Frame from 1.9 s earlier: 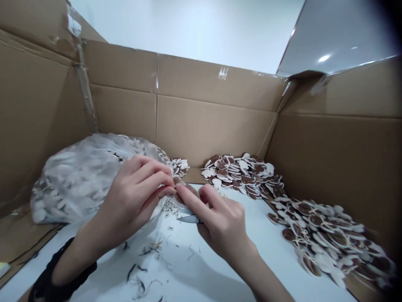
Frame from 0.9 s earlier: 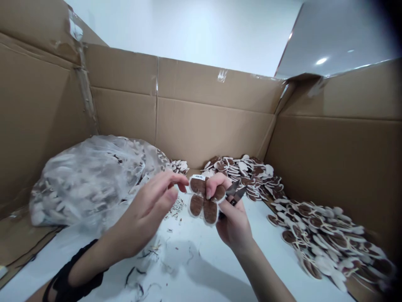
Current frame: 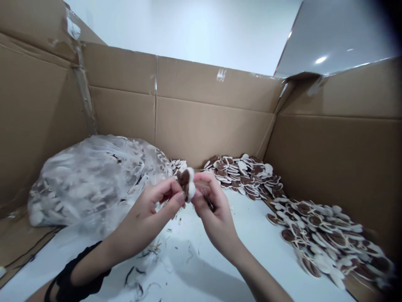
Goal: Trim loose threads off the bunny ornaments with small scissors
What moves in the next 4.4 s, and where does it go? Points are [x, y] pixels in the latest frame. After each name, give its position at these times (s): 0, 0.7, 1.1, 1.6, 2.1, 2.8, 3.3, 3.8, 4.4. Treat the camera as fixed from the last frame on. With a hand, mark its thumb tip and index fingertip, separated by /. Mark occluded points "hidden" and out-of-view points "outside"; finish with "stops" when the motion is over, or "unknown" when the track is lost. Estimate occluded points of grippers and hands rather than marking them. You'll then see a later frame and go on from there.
small black thread scissors: [209, 202] [217, 214] [223, 195] [211, 205] [209, 203] [205, 201] [204, 203] [205, 207] [209, 210]
brown and white bunny ornament: [187, 184] [189, 202] [194, 199] [184, 195] [176, 197] [179, 198] [177, 200] [178, 203] [179, 205]
left hand: [184, 191]/[178, 209] [170, 189]/[151, 214] [156, 211]/[143, 221] [174, 191]/[168, 201] [173, 188]/[181, 181] [180, 195]/[190, 177] [181, 198]/[191, 182] [180, 199]/[193, 183] [181, 199]/[195, 183]
right hand: [192, 189]/[191, 183] [196, 202]/[207, 215] [205, 182]/[213, 206] [193, 193]/[204, 209] [192, 194]/[193, 196] [194, 201]/[199, 199] [192, 202]/[195, 200] [190, 204]/[197, 206] [193, 204]/[200, 214]

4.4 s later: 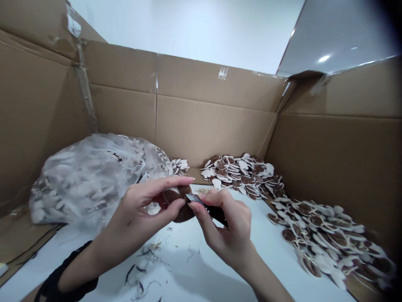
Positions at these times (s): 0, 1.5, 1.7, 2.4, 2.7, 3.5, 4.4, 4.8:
small black thread scissors: [210, 210] [216, 216] [211, 221] [213, 222] [212, 224] [209, 226] [229, 210] [212, 225]
brown and white bunny ornament: [180, 204] [181, 201] [178, 208] [176, 245] [171, 246] [172, 236] [185, 232] [183, 216]
left hand: [182, 199]/[196, 183] [178, 199]/[183, 200] [170, 201]/[184, 209] [189, 207]/[183, 235] [189, 203]/[183, 235] [185, 200]/[179, 226] [185, 204]/[185, 225] [175, 209]/[188, 215]
right hand: [194, 203]/[202, 214] [194, 219]/[207, 210] [188, 229]/[204, 218] [190, 236]/[206, 224] [192, 246]/[203, 228] [188, 234]/[204, 232] [231, 206]/[226, 210] [198, 234]/[207, 224]

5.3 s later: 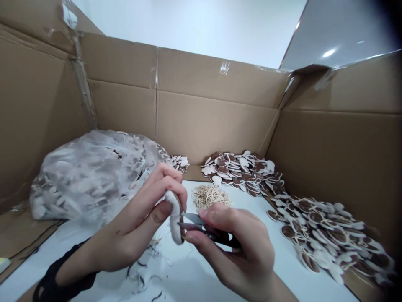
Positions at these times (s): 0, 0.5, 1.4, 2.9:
small black thread scissors: [207, 231] [207, 230] [228, 191] [218, 206]
brown and white bunny ornament: [175, 218] [177, 220] [170, 208] [170, 195]
left hand: [174, 204]/[181, 217] [180, 203]/[184, 219] [157, 189]/[158, 209] [170, 169]/[172, 171]
right hand: [189, 232]/[199, 236] [192, 230]/[201, 242] [230, 191]/[219, 187] [192, 198]/[195, 216]

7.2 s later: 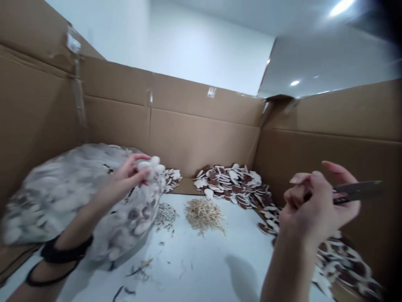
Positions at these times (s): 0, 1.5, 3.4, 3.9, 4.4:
small black thread scissors: [349, 192] [198, 204] [204, 217] [253, 210] [308, 201]
brown and white bunny ornament: [151, 169] [178, 192] [174, 224] hidden hidden
left hand: [149, 171]/[147, 163] [170, 202]/[172, 176] [178, 223]/[180, 240] outside unknown
right hand: [306, 175]/[320, 169] [187, 191]/[181, 203] [184, 211]/[193, 238] unknown

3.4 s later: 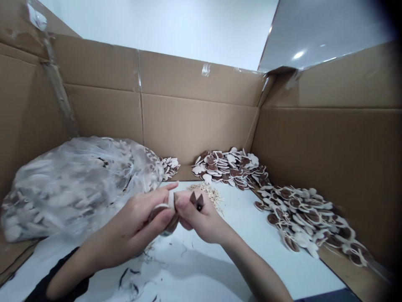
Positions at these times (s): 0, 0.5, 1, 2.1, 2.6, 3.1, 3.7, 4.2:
small black thread scissors: [197, 202] [248, 191] [308, 178] [206, 204] [186, 190] [176, 193] [176, 203] [165, 208]
brown and white bunny ornament: [166, 211] hidden hidden [168, 179] [168, 179] [161, 185] [160, 193] hidden
left hand: [171, 209]/[174, 226] outside unknown

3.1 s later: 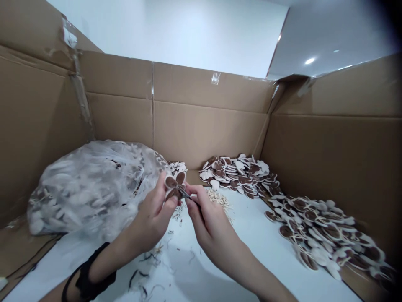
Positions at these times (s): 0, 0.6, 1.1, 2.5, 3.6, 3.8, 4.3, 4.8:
small black thread scissors: [190, 197] [191, 206] [181, 210] [186, 214] [183, 202] [183, 203] [187, 207] [184, 210]
brown and white bunny ornament: [175, 188] [175, 196] hidden [171, 216] [175, 203] [176, 205] [175, 213] [176, 207]
left hand: [175, 191]/[178, 194] [175, 185]/[185, 199] unknown
right hand: [188, 201]/[181, 198] [187, 209]/[188, 216] [184, 204]/[190, 213] [190, 205]/[192, 214] [188, 197]/[192, 189] [188, 200]/[194, 192] [196, 197]/[198, 200] [186, 208]/[198, 205]

